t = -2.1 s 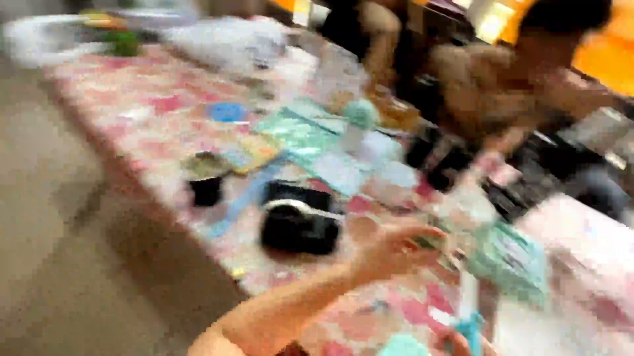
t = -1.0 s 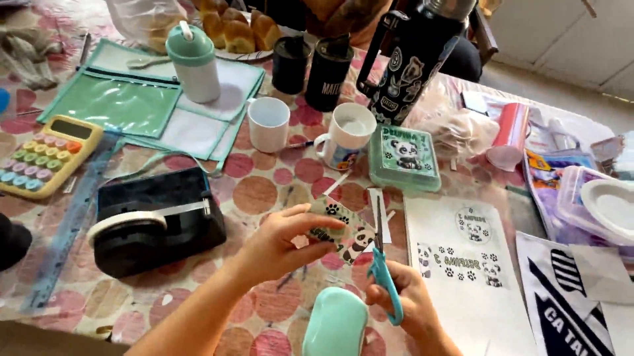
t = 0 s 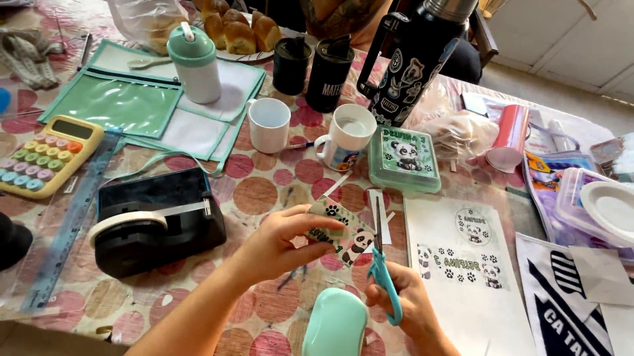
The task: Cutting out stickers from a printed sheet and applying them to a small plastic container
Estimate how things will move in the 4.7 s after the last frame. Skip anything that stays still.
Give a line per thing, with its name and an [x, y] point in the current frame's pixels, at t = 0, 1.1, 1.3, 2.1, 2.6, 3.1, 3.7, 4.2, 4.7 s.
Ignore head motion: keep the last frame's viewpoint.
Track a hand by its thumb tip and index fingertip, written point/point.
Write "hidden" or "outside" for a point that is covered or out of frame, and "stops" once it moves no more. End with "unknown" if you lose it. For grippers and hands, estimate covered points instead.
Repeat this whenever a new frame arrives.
turquoise-handled scissors: [379, 259] [381, 258] [382, 258] [381, 257] [409, 249] [417, 255] [376, 256] [377, 257] [398, 247]
panda name sticker cutout: [343, 230] [337, 237] [338, 241] [340, 244] [345, 259] [363, 241] [338, 222] [337, 223] [327, 221]
left hand: [331, 249]/[341, 227] [331, 246]/[344, 229] [333, 249]/[346, 231] [335, 254]/[349, 236] [338, 265]/[351, 254] [345, 251]/[354, 242] [331, 238]/[335, 225] stops
right hand: [365, 287]/[370, 291] [369, 285]/[362, 285] [368, 286]/[367, 288] [369, 285]/[367, 286] [379, 277]/[375, 260] [368, 270]/[378, 249] [363, 283]/[360, 290] [365, 285]/[361, 288] [381, 272]/[368, 273]

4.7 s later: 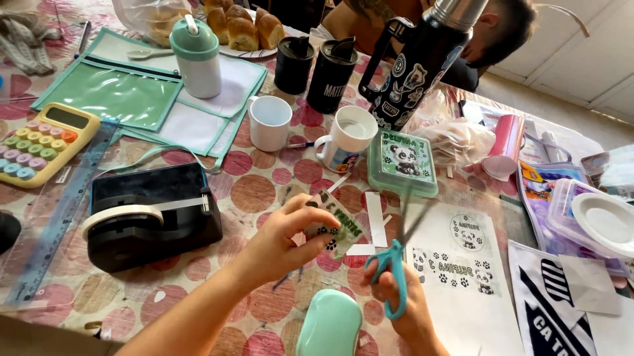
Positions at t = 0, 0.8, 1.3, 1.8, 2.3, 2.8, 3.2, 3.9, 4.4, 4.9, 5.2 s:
turquoise-handled scissors: [397, 250] [371, 257] [375, 257] [376, 256] [376, 256] [376, 256] [385, 250] [362, 258] stops
panda name sticker cutout: [329, 222] [335, 232] [339, 240] [339, 240] [341, 242] [341, 243] [338, 238] [332, 280] [449, 268] [525, 266] [558, 307]
small mint oval plastic container: [329, 324] [329, 324] [329, 324] [329, 324] [329, 324] [329, 324] [329, 324] [329, 324] [332, 323] [323, 304] [323, 340]
left hand: [328, 241]/[337, 228] [327, 238]/[346, 229] [332, 245]/[350, 238] [331, 246]/[350, 239] [333, 249]/[352, 240] [334, 249]/[353, 241] [334, 244]/[349, 231] [326, 290]/[326, 242] outside/[338, 349] [294, 342]/[313, 298] outside
right hand: [379, 274]/[366, 275] [358, 282]/[356, 290] [359, 282]/[360, 292] [359, 281]/[360, 292] [361, 281]/[362, 291] [363, 281]/[361, 291] [365, 272]/[368, 270] [372, 279]/[370, 258] [474, 287]/[487, 289] [551, 294]/[566, 299] [576, 340]/[596, 342]

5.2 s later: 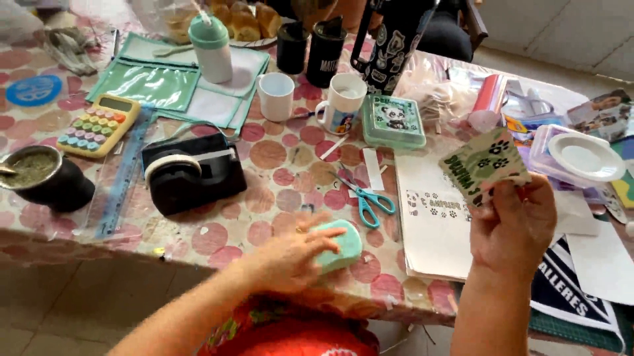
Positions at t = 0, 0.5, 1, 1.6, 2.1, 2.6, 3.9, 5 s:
panda name sticker cutout: [487, 168] [565, 175] outside [466, 250] [399, 247] [337, 254] stops
thin curved white paper strip: hidden hidden [376, 167] [348, 165] stops
left hand: [324, 277]/[343, 259] [429, 324]/[444, 311] [387, 165]/[395, 152] [351, 263]/[363, 236] [323, 282]/[318, 244] [312, 274]/[317, 224] [315, 266]/[320, 245] [313, 263]/[318, 244]
right hand: [499, 186]/[513, 186] [547, 203]/[549, 192] outside [486, 258]/[502, 255] [416, 249]/[425, 231] [353, 255]/[358, 232] [357, 257]/[374, 236] [356, 258]/[374, 237]

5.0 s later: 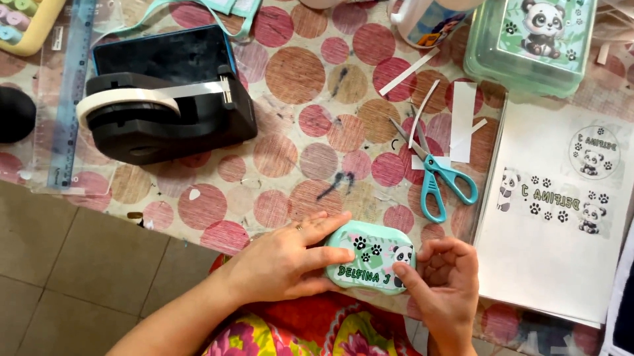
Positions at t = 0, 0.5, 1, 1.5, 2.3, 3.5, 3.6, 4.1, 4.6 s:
right hand: [398, 268]/[432, 249] [397, 268]/[432, 249] [397, 268]/[431, 248] [397, 267]/[432, 248] [398, 267]/[431, 248] [397, 268]/[411, 255] stops

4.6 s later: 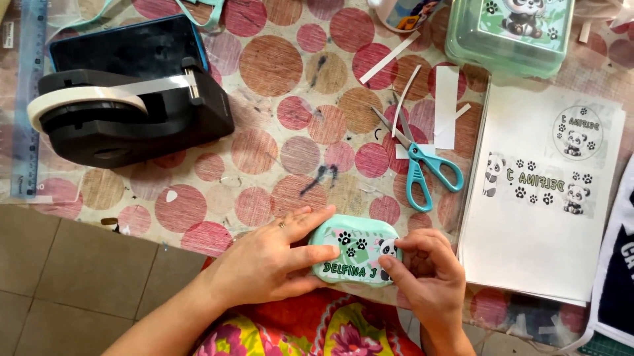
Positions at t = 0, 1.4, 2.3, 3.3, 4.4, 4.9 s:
turquoise-handled scissors: [417, 154] [417, 154] [441, 164] [433, 189] [433, 188] [437, 193]
panda name sticker cutout: [360, 255] [379, 252] [391, 172] [391, 189] stops
left hand: [322, 280]/[335, 253] [362, 249]/[390, 251] [387, 196]/[411, 154] [384, 210]/[414, 173] stops
right hand: [384, 259]/[399, 246] [431, 234]/[433, 223] [431, 208]/[422, 191] [410, 230]/[412, 220] [409, 229]/[416, 227] [417, 236]/[415, 225]

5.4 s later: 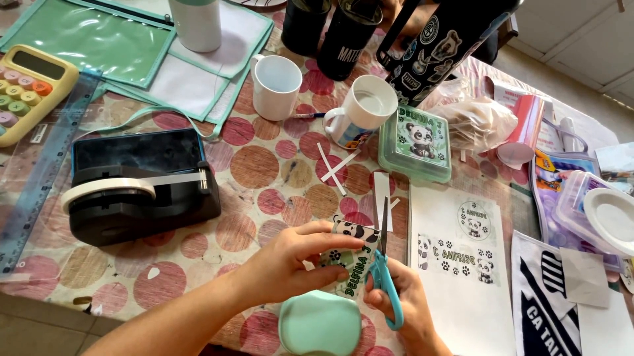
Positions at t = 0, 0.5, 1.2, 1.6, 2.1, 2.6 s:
turquoise-handled scissors: [380, 263] [380, 260] [408, 256] [386, 254] [377, 261] [378, 261]
panda name sticker cutout: [350, 257] [349, 257] [348, 247] [340, 231] stops
left hand: [343, 273]/[361, 243] [343, 274]/[361, 244] [342, 263]/[360, 243] [342, 256]/[352, 236] stops
right hand: [368, 292]/[369, 291] [367, 290]/[371, 292] [362, 276]/[378, 248] [374, 282]/[364, 274] [363, 292]/[361, 292] [364, 293]/[361, 292]

